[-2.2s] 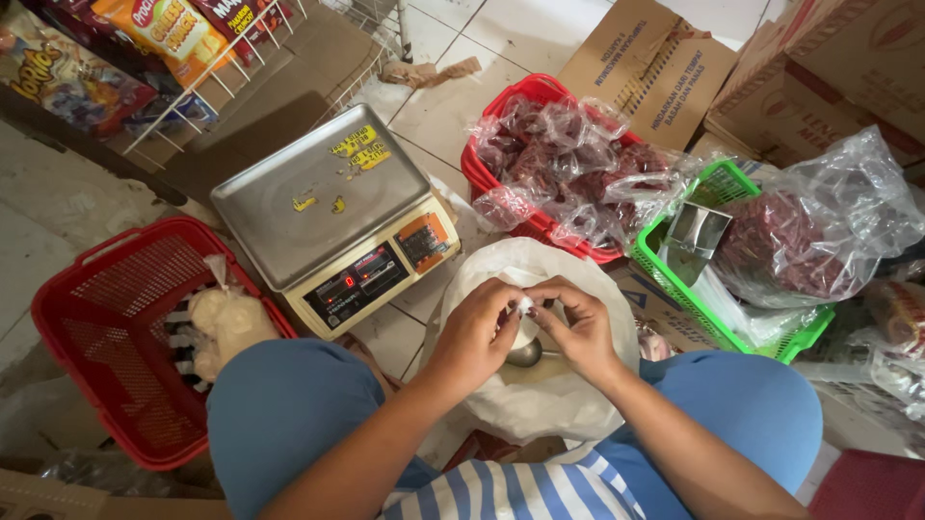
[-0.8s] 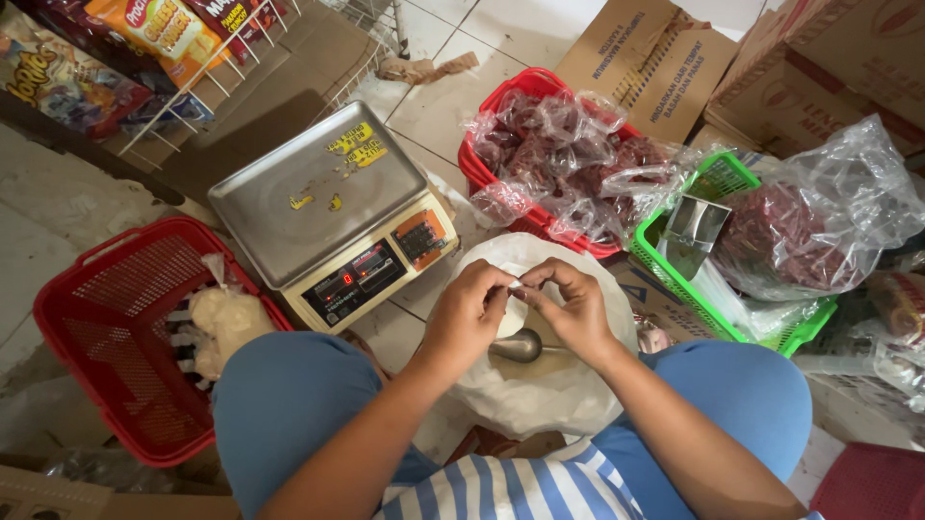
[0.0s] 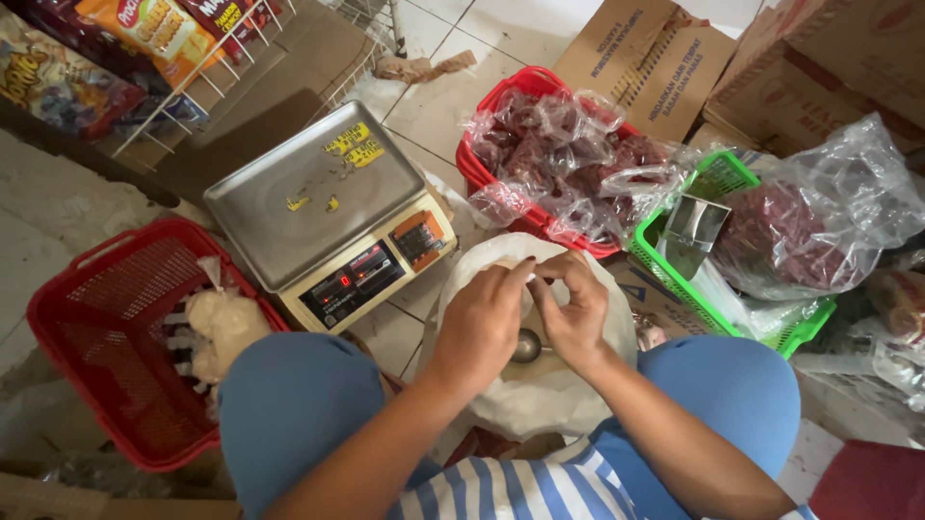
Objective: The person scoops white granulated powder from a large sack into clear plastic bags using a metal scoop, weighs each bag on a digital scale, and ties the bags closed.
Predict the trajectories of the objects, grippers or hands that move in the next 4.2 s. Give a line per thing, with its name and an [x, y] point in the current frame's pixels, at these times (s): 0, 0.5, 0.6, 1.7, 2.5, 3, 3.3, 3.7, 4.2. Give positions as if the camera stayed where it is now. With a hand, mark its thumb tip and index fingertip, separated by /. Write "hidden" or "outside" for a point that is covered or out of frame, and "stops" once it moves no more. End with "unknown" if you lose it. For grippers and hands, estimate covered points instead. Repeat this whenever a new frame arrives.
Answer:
clear plastic bag filled with white granules: [513, 300] [510, 332] [511, 334] [524, 354] [517, 342] [510, 333] [515, 342] [506, 341] [507, 345]
left hand: [518, 295]/[527, 263] [521, 304]/[523, 292] [508, 310]/[514, 299] [535, 318]/[529, 324] [518, 321]/[516, 315] [511, 321]/[515, 307] [516, 308]/[513, 300] [499, 271]/[494, 288] [492, 266]/[495, 280]
right hand: [535, 276]/[540, 271] [539, 305]/[541, 303] [540, 312]/[537, 307] [554, 333]/[550, 326] [534, 324]/[534, 311] [520, 324]/[529, 303] [515, 325]/[516, 312] [508, 308]/[499, 320] [512, 300]/[498, 304]

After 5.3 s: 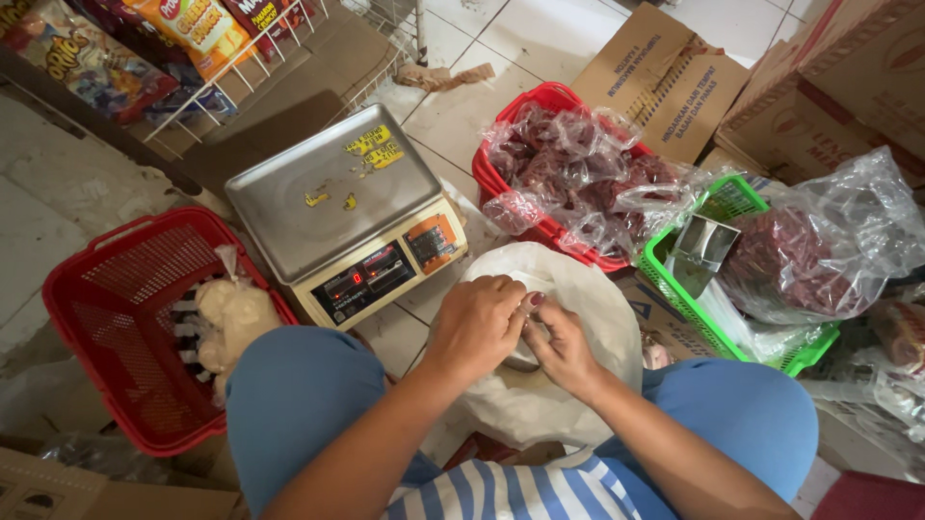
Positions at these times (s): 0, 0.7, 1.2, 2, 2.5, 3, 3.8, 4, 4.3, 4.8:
clear plastic bag filled with white granules: [519, 345] [521, 351] [520, 363] [536, 359] [531, 361] [529, 362] [526, 361] [525, 358] [511, 335] [511, 356]
left hand: [532, 299]/[515, 307] [536, 302]/[517, 315] [538, 326]/[535, 318] [569, 352]/[561, 306] [560, 333]/[554, 343] [550, 327]/[549, 346] [551, 344]/[541, 354] [540, 330]/[531, 350] [488, 273]/[488, 303] [485, 270]/[490, 301]
right hand: [524, 325]/[520, 309] [524, 331]/[519, 337] [528, 343]/[524, 337] [550, 345]/[542, 341] [568, 317]/[555, 327] [562, 312]/[551, 316] [568, 316]/[554, 331] [558, 325]/[546, 295] [537, 329]/[524, 282] [519, 384]/[509, 311]

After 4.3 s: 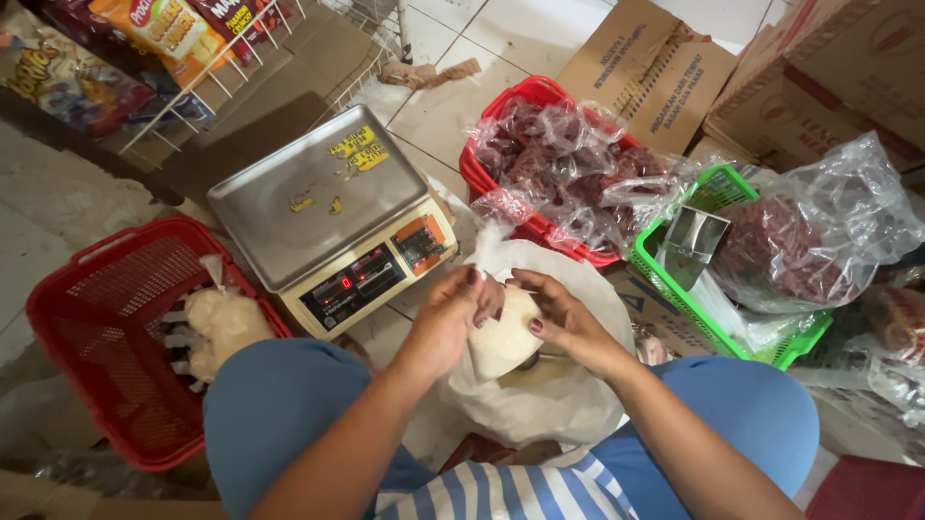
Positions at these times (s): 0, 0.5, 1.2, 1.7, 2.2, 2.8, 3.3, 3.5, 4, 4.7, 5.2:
clear plastic bag filled with white granules: [503, 332] [505, 353] [517, 333] [523, 331] [498, 297] [515, 299] [515, 298] [510, 296] [514, 298] [496, 353] [525, 354]
left hand: [476, 271]/[478, 302] [474, 268]/[480, 299] [517, 300]/[504, 279] [507, 289]/[517, 284] [456, 265]/[468, 252] [454, 264]/[461, 248] [452, 259]/[485, 253] [446, 258]/[478, 254] [454, 263]/[493, 261] [502, 326]/[520, 319] [534, 352]/[528, 327]
right hand: [530, 324]/[515, 277] [515, 380]/[503, 307] [523, 335]/[509, 310] [537, 326]/[517, 313] [548, 310]/[517, 285] [548, 308]/[539, 284] [551, 299]/[536, 281] [543, 301]/[533, 279] [570, 274]/[536, 280] [525, 306]/[512, 296] [505, 355]/[496, 332]

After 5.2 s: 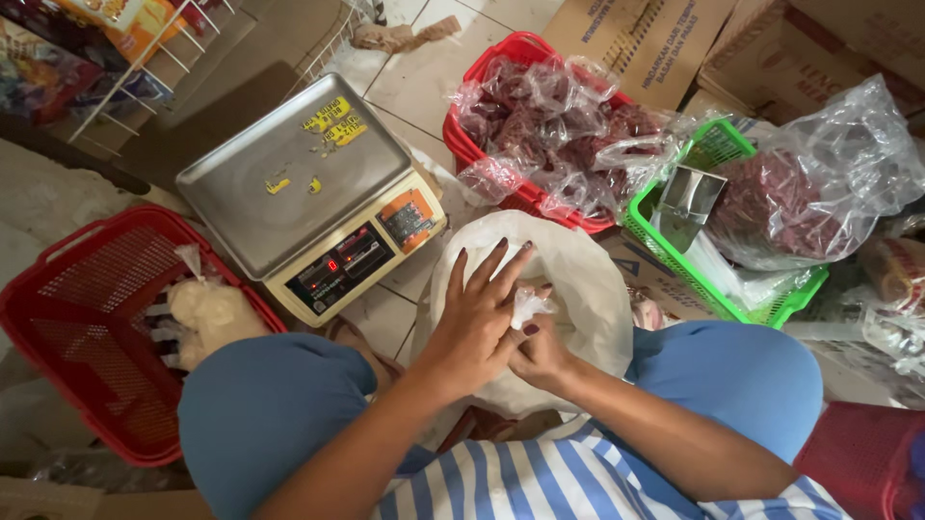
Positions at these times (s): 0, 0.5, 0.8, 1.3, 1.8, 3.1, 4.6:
clear plastic bag filled with white granules: [517, 332] [528, 331] [530, 327] [533, 280] [513, 288] [322, 258] [167, 349]
left hand: [526, 331]/[519, 305] [493, 267]/[495, 261] [499, 279]/[534, 292] [524, 304]/[497, 260] [515, 306]/[490, 260] [299, 242]/[265, 229] [153, 337]/[140, 318]
right hand: [497, 335]/[486, 312] [577, 294]/[546, 301] [599, 308]/[554, 299] [588, 253]/[554, 246] [572, 245]/[536, 243] [332, 238]/[327, 234] [179, 333]/[169, 319]

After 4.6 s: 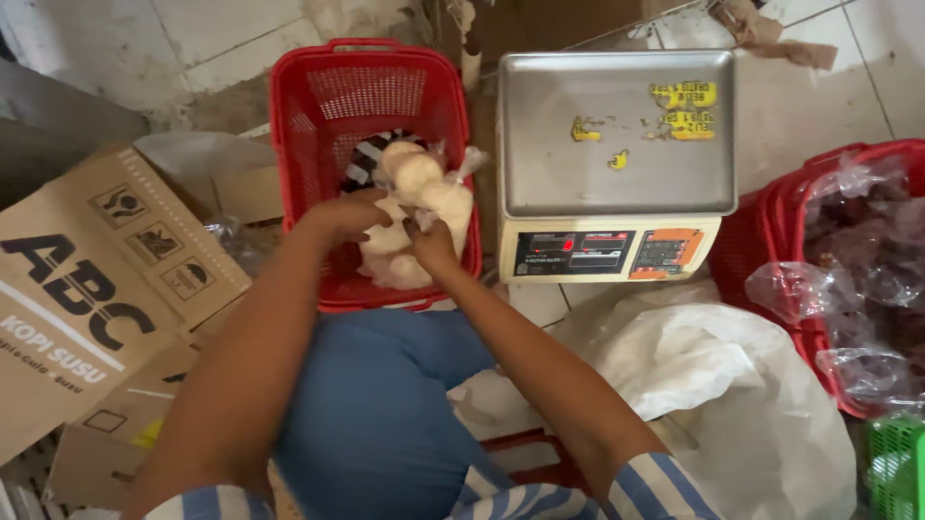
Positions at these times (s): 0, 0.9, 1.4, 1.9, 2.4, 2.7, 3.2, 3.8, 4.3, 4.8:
empty clear plastic bag: hidden hidden hidden hidden outside outside outside [888, 501] [869, 502] [821, 493]
left hand: [393, 222]/[387, 191] [549, 250]/[547, 216] [739, 462]/[750, 437] [729, 441]/[726, 414] [759, 470]/[756, 441] [762, 474]/[762, 444] [808, 505]/[817, 451] [842, 472]/[842, 462] [818, 457]/[791, 448] [814, 443]/[807, 438]
right hand: [403, 226]/[404, 208] [657, 400]/[662, 362] outside/[806, 503] outside outside outside outside outside outside outside

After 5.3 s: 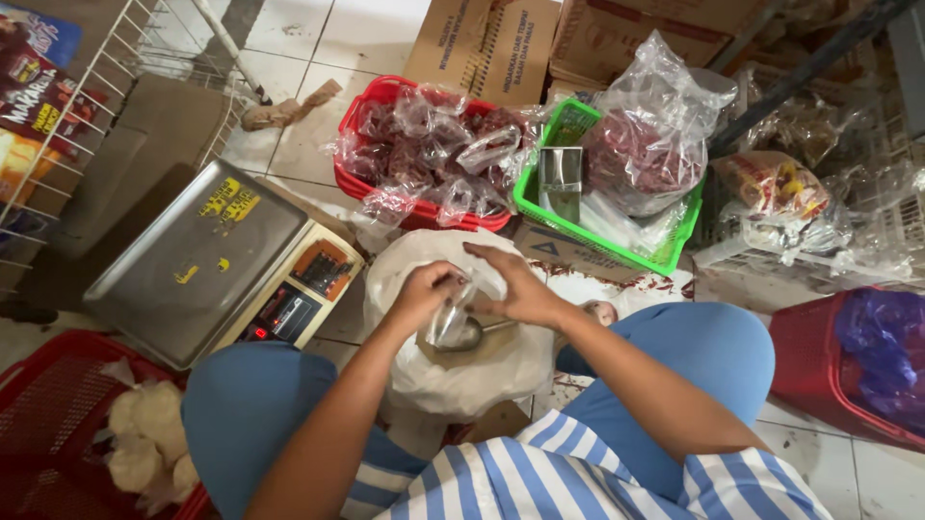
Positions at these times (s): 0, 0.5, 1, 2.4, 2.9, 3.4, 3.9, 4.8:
empty clear plastic bag: [455, 300] [421, 252] [443, 222] [457, 318] [450, 295] [470, 279] [451, 297] [464, 294]
left hand: [460, 284]/[464, 282] [327, 222]/[330, 226] [332, 227]/[339, 228] [459, 298]/[452, 293] [438, 281]/[437, 288] [457, 307]/[447, 309] [446, 286]/[444, 288] [460, 298]/[455, 277]
right hand: [472, 303]/[468, 251] [511, 264]/[523, 263] [552, 225]/[550, 231] [459, 308]/[460, 299] [460, 280]/[467, 282] [492, 250]/[497, 251] [458, 310]/[458, 298] [480, 286]/[474, 283]

